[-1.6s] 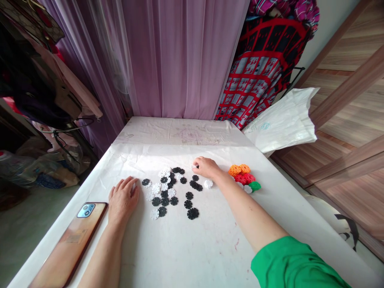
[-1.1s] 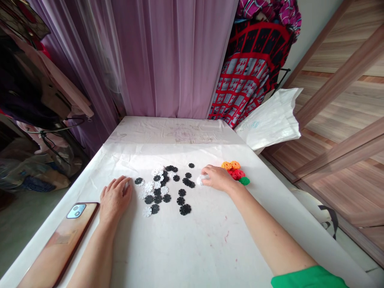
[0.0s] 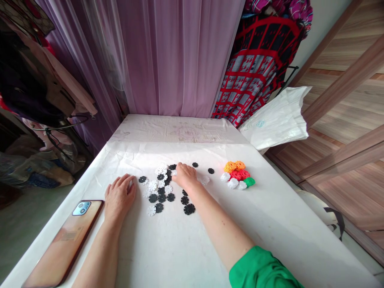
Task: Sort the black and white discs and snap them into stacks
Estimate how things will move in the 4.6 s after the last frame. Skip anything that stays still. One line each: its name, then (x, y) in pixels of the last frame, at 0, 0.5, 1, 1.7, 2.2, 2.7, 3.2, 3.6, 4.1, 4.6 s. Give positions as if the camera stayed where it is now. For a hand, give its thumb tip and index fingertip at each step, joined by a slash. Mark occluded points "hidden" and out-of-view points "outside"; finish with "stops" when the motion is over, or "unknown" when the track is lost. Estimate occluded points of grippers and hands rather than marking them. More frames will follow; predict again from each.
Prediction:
white plastic disc: (174, 173) (208, 175) (215, 181) (210, 183) (203, 178) (204, 179) (202, 179) hidden hidden hidden
white plastic disc: (168, 190) (168, 190) (168, 190) (168, 190) (168, 190) (168, 190) (168, 190) (168, 189) (170, 188) (183, 182)
right hand: (173, 177)/(176, 170) (207, 178)/(206, 174) (214, 183)/(211, 180) (213, 185)/(210, 186) (202, 183)/(197, 175) (203, 183)/(198, 177) (197, 179)/(193, 178) (167, 192)/(168, 189) (167, 193)/(170, 188) (182, 185)/(181, 178)

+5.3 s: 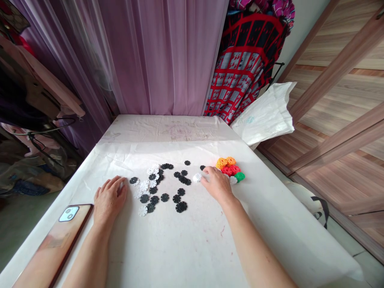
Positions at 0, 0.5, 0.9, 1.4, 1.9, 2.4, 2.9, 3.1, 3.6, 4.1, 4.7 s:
white plastic disc: (205, 174) (203, 179) (205, 179) (197, 176) (198, 176) hidden hidden hidden hidden hidden hidden
white plastic disc: (152, 183) (152, 183) (152, 183) (152, 183) (152, 183) (154, 182) (171, 184) (171, 185) (200, 175) stops
left hand: (124, 184)/(125, 179) (124, 184)/(124, 179) (124, 184)/(124, 179) (124, 184)/(124, 179) (124, 184)/(125, 179) (125, 185)/(127, 179) (132, 186)/(136, 179) stops
right hand: (204, 178)/(203, 174) (208, 182)/(201, 184) (209, 182)/(202, 175) (203, 180)/(193, 176) (203, 179)/(192, 172) (158, 188)/(149, 190) (173, 187)/(169, 182) (172, 188)/(169, 178) (200, 177)/(202, 164) (200, 178)/(202, 166) (200, 180)/(203, 169)

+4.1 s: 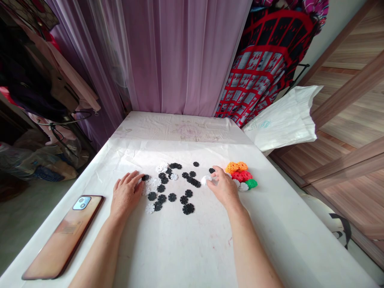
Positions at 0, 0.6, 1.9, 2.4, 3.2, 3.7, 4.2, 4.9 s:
white plastic disc: (164, 166) (164, 166) (165, 166) (201, 178) (210, 178) hidden hidden hidden
white plastic disc: hidden hidden hidden (181, 181) (181, 181) (181, 181) (180, 184) (210, 177)
right hand: (208, 180)/(211, 168) (209, 183)/(212, 171) (167, 169)/(164, 165) (196, 177)/(196, 165) (210, 180)/(208, 167) (182, 185)/(179, 177) (181, 187)/(180, 172) (208, 179)/(211, 165)

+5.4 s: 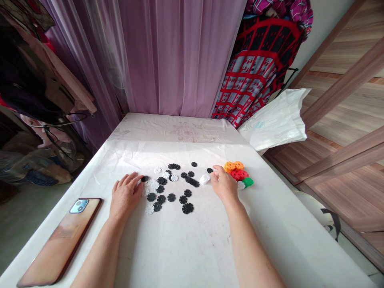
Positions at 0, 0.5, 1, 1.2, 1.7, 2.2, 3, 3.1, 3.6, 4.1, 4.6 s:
white plastic disc: (175, 178) (175, 178) (174, 178) (176, 178) (212, 175) (215, 177) (208, 177) (207, 177) hidden hidden hidden
white plastic disc: (166, 174) (166, 174) (166, 174) (166, 174) (166, 174) (166, 174) (166, 174) (166, 174) (166, 175) (204, 169) (208, 176)
left hand: (140, 182)/(142, 177) (140, 182)/(143, 176) (140, 182)/(144, 177) (140, 183)/(143, 177) (140, 182)/(143, 177) (140, 182)/(143, 177) (140, 182)/(143, 177) (140, 183)/(143, 177) (141, 184)/(144, 177) (148, 185)/(149, 180) (148, 185)/(148, 181)
right hand: (215, 176)/(212, 168) (215, 176)/(212, 169) (176, 181)/(172, 176) (178, 181)/(175, 174) (210, 178)/(209, 170) (214, 176)/(210, 170) (216, 177)/(211, 171) (213, 176)/(208, 170) (170, 178)/(162, 175) (202, 173)/(204, 162) (208, 179)/(208, 169)

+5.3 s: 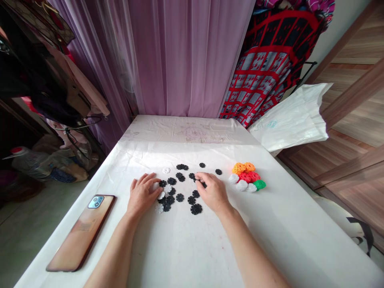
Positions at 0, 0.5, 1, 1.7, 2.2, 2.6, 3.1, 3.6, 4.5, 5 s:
white plastic disc: (167, 188) (167, 188) (167, 188) (167, 188) (167, 188) (167, 188) (167, 188) (162, 187) (218, 177) (217, 177)
black plastic disc: (163, 183) (163, 183) (162, 183) (162, 183) (162, 184) (162, 186) (160, 186) (149, 183) stops
left hand: (160, 187)/(160, 182) (160, 187)/(161, 182) (160, 186)/(160, 182) (160, 187)/(161, 180) (160, 188)/(162, 183) (160, 189)/(163, 186) (153, 183)/(157, 179) (146, 183)/(152, 179) stops
right hand: (199, 181)/(193, 177) (216, 185)/(213, 181) (221, 186)/(218, 182) (220, 185)/(217, 182) (204, 190)/(199, 188) (179, 184)/(173, 181) (174, 185)/(169, 185) (162, 191)/(161, 187) (217, 177)/(217, 175) (216, 178)/(216, 174)

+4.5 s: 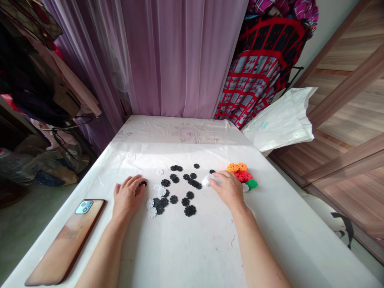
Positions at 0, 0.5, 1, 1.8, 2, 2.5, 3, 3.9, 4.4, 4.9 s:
white plastic disc: (162, 190) (162, 190) (162, 190) (178, 186) (211, 176) (211, 177) hidden hidden hidden hidden
left hand: (142, 184)/(146, 180) (142, 184)/(146, 181) (142, 184)/(146, 181) (143, 185)/(147, 181) (143, 185)/(147, 181) (142, 184)/(146, 180) (143, 184)/(146, 180) (143, 185)/(147, 180) (138, 183)/(142, 178) (166, 197)/(157, 176)
right hand: (211, 178)/(211, 176) (211, 178)/(211, 174) (207, 179)/(211, 170) (177, 189)/(176, 185) (209, 179)/(210, 175) (209, 179)/(210, 175) (181, 190)/(176, 187) (167, 196)/(164, 198) (165, 188)/(160, 189) (177, 204)/(178, 188)

